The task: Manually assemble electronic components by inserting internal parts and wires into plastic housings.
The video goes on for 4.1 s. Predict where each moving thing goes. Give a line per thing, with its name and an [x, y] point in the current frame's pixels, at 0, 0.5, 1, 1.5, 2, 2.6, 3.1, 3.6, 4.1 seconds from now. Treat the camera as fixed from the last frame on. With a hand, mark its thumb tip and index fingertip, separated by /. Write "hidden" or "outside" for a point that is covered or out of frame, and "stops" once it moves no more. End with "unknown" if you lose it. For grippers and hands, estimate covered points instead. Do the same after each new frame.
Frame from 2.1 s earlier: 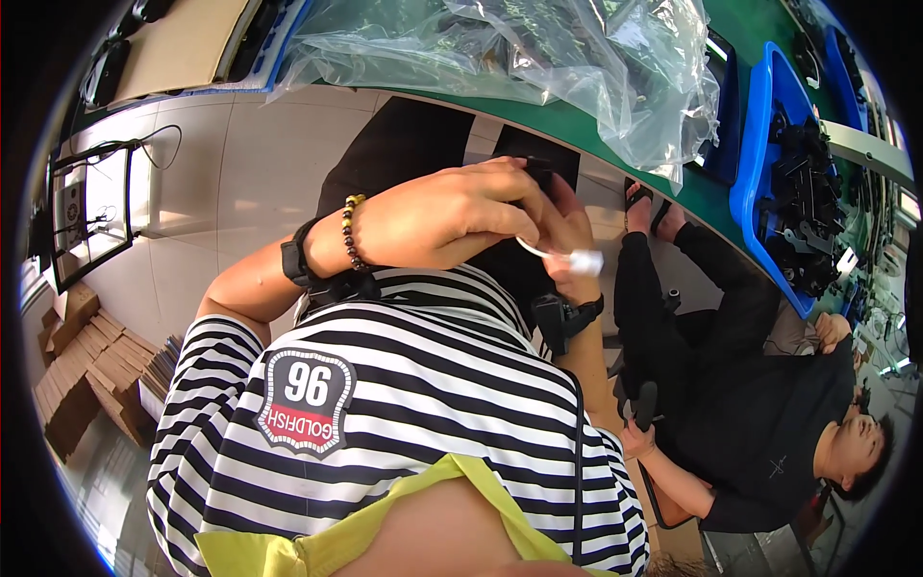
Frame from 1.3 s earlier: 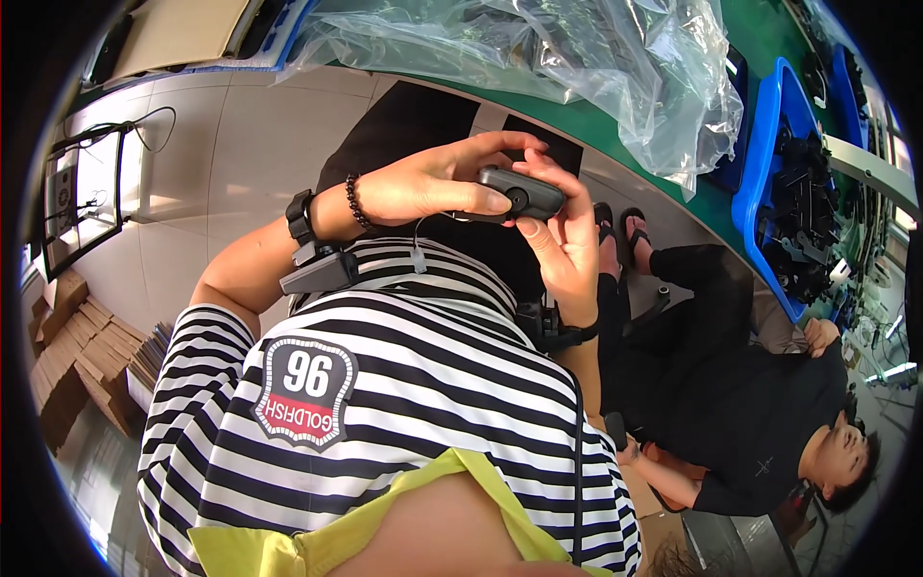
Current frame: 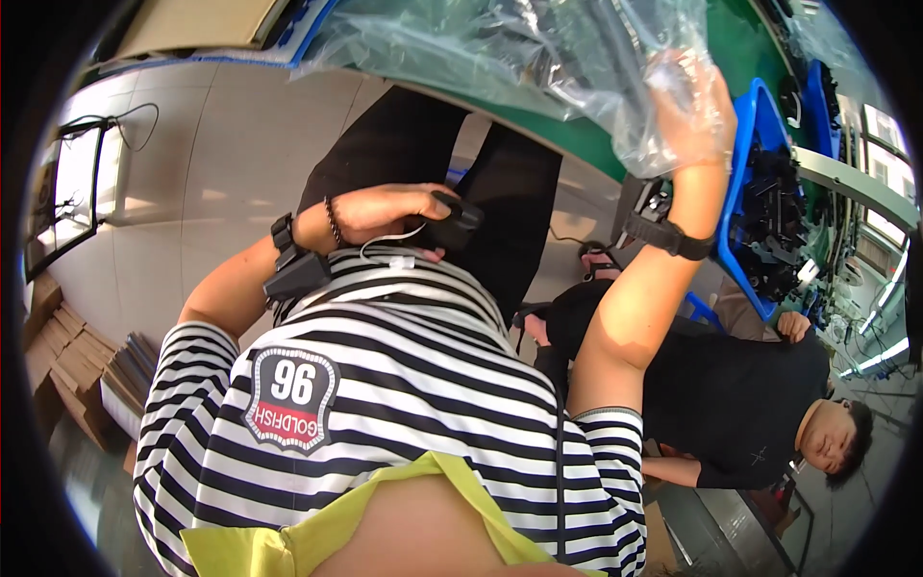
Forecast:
small black thumb screw: hidden hidden [782, 249] [504, 224] [488, 224] [481, 226] [482, 228] hidden hidden
left hand: [447, 215]/[463, 216] [450, 222]/[468, 212] [459, 236]/[476, 218] [463, 236]/[480, 217] [473, 234]/[484, 214] [470, 239]/[480, 220] [462, 233]/[477, 222] [469, 239]/[480, 224] [477, 241]/[484, 221]
right hand: [657, 79]/[672, 50] [674, 71]/[680, 49] [773, 250]/[788, 196] [506, 228]/[504, 211] [493, 234]/[496, 217] [487, 237]/[488, 224] [486, 241]/[492, 226] [490, 244]/[499, 233] [479, 234]/[504, 232]

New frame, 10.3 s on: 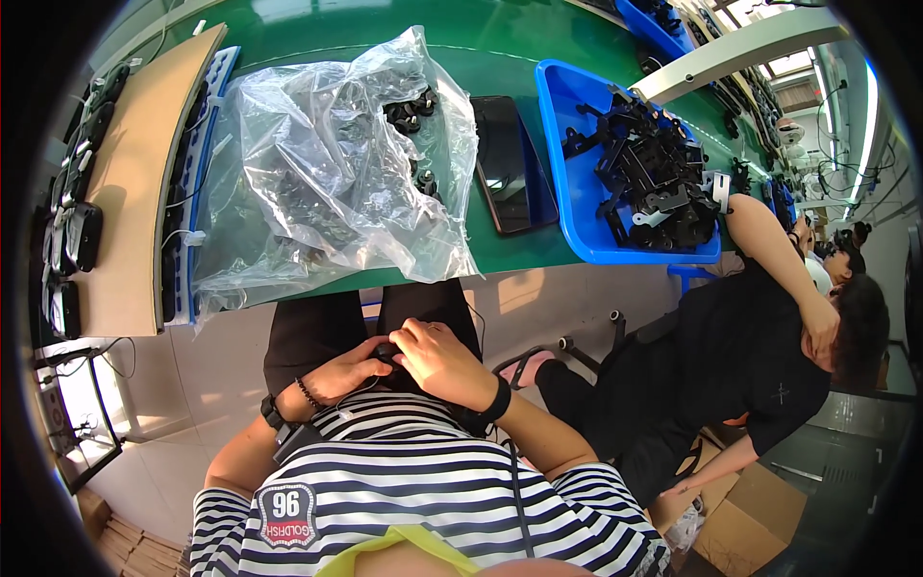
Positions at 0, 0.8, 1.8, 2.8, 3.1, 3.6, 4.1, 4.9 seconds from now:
black plastic housing with white wire: [387, 355] [389, 355] [396, 356] [390, 356] [392, 355] [391, 355] [391, 354] [405, 370]
left hand: [388, 371]/[397, 344] [393, 368]/[400, 343] [394, 373]/[402, 344] [392, 371]/[399, 343] [393, 372]/[400, 343] [393, 371]/[398, 343] [392, 370]/[398, 344] [357, 346]/[401, 324]
right hand: [397, 361]/[400, 346] [401, 357]/[402, 339] [404, 363]/[406, 346] [398, 359]/[400, 341] [399, 364]/[401, 344] [399, 358]/[402, 340] [401, 361]/[401, 343] [415, 385]/[409, 333]

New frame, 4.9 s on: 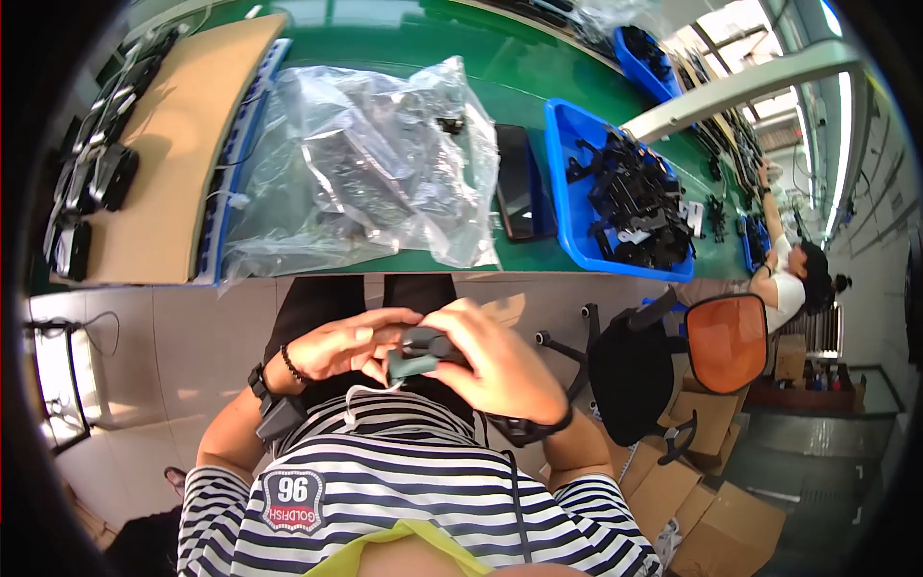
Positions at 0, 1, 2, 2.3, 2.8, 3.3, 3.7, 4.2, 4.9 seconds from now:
black plastic housing with white wire: [115, 176] [115, 176] [227, 211] [376, 373] [367, 378] [369, 359] [376, 354] [385, 333] [383, 319]
black metal bracket: hidden hidden hidden hidden hidden [686, 203] [694, 204] [415, 340] [412, 328]
left hand: [375, 330]/[413, 316] [350, 282]/[372, 284] [343, 323]/[365, 309] [349, 405]/[389, 346] [367, 375]/[385, 358] [363, 337]/[381, 332] [366, 337]/[384, 320] [375, 324]/[389, 300] [392, 324]/[393, 299]
right hand: [433, 364]/[432, 314] [266, 13]/outside [252, 266]/[239, 133] [381, 407]/[366, 336] [594, 233]/[599, 224] [685, 201]/[688, 197] [688, 212]/[683, 200] [429, 344]/[418, 357] [413, 346]/[412, 348]

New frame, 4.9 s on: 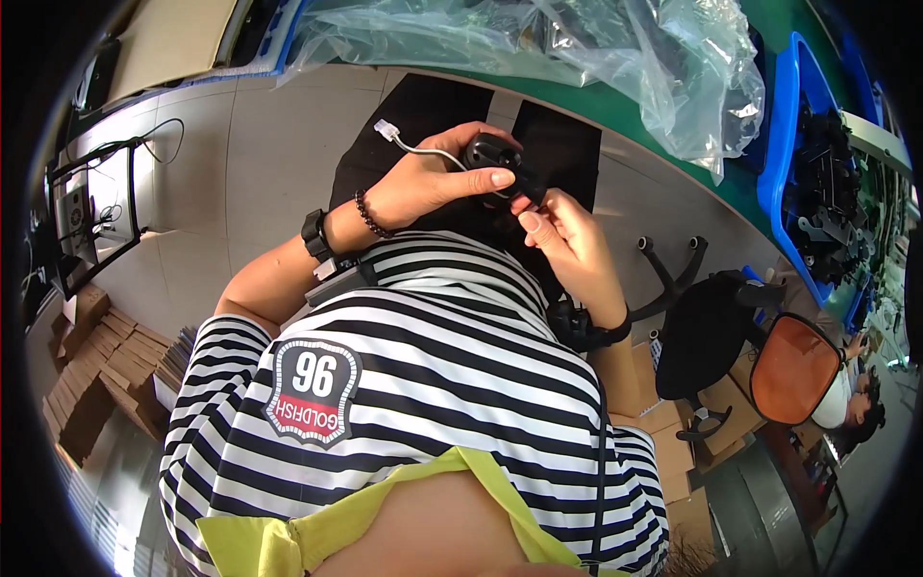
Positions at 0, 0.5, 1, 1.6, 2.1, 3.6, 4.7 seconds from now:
black plastic housing with white wire: [495, 166] [485, 195] [478, 192] [477, 194] [480, 185] [436, 177] [461, 173]
black metal bracket: [529, 190] [509, 217] [498, 214] [498, 213] [504, 209] hidden hidden
small black thumb screw: hidden hidden hidden [720, 9] [536, 178] hidden hidden
left hand: [506, 178]/[516, 145] [495, 199]/[504, 172] [488, 189]/[494, 170] [485, 194]/[491, 172] [492, 205]/[495, 170] [474, 221]/[485, 173] [481, 207]/[491, 162]
right hand: [522, 214]/[518, 213] [758, 185]/[743, 169] outside [707, 20]/[724, 1] [550, 193]/[549, 164] [469, 189]/[499, 188] [480, 186]/[508, 175]

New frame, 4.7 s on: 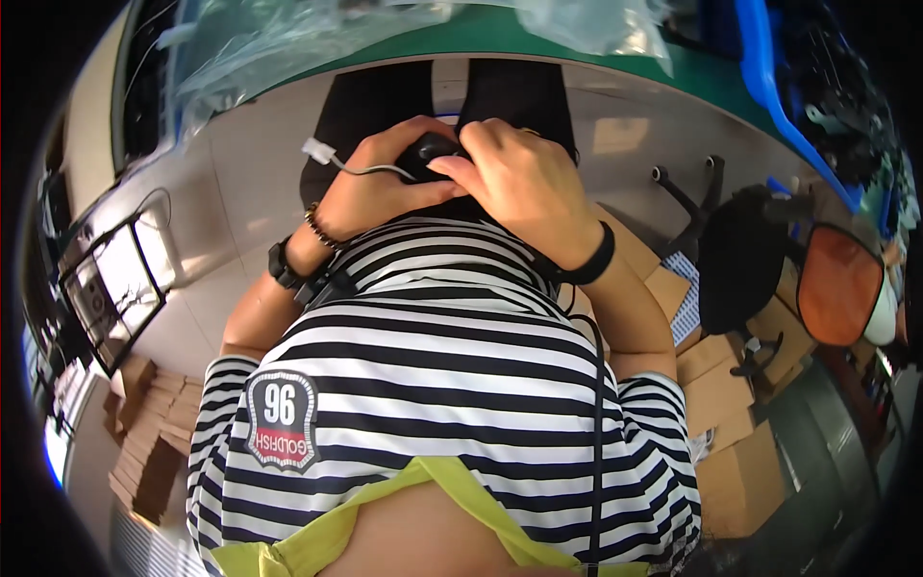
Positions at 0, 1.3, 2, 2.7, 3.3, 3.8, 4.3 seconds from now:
right hand: [443, 169]/[470, 148] [450, 169]/[478, 156] [452, 168]/[472, 147] [456, 171]/[464, 146] [448, 161]/[461, 134] [448, 163]/[457, 137] [431, 173]/[452, 152]

